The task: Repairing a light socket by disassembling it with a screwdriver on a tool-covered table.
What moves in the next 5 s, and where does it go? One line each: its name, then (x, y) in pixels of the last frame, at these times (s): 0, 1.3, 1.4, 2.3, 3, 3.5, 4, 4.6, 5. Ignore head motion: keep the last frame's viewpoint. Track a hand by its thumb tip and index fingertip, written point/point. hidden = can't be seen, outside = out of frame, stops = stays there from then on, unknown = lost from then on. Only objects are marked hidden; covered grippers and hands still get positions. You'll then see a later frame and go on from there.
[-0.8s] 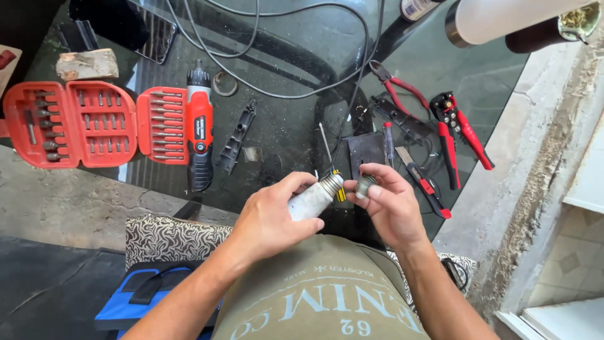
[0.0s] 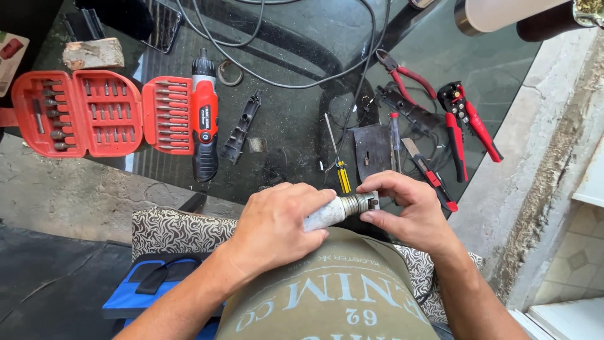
grey-white light bulb with screw base: (324, 214) (318, 209) (316, 208) (323, 184) (322, 174) (326, 177) (330, 183) (334, 183) (334, 187)
small threaded metal and ceramic light socket: (364, 202) (364, 204) (362, 203) (363, 183) (359, 170) (361, 174) (362, 171) (367, 173) (365, 181)
left hand: (321, 234)/(331, 197) (320, 227)/(331, 192) (320, 224)/(330, 189) (331, 202)/(336, 169) (335, 195)/(338, 159) (341, 198)/(346, 160) (341, 202)/(343, 164) (334, 186)/(345, 165) (332, 184)/(347, 171)
right hand: (360, 216)/(362, 190) (358, 219)/(359, 191) (355, 219)/(361, 201) (353, 197)/(362, 173) (352, 184)/(361, 161) (359, 190)/(358, 162) (350, 183)/(354, 162) (364, 191)/(364, 156) (358, 193)/(361, 172)

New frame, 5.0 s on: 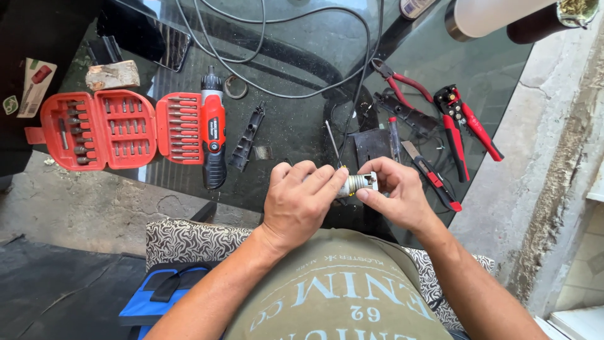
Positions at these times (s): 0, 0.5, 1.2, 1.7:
small threaded metal and ceramic light socket: (364, 182) (370, 183) (362, 169) (356, 168)
left hand: (331, 185)/(344, 173) (340, 189)/(351, 168) (332, 183)/(342, 161) (332, 195)/(334, 165)
right hand: (357, 194)/(360, 174) (356, 193)/(360, 171) (346, 181)/(357, 151) (362, 176)/(365, 160)

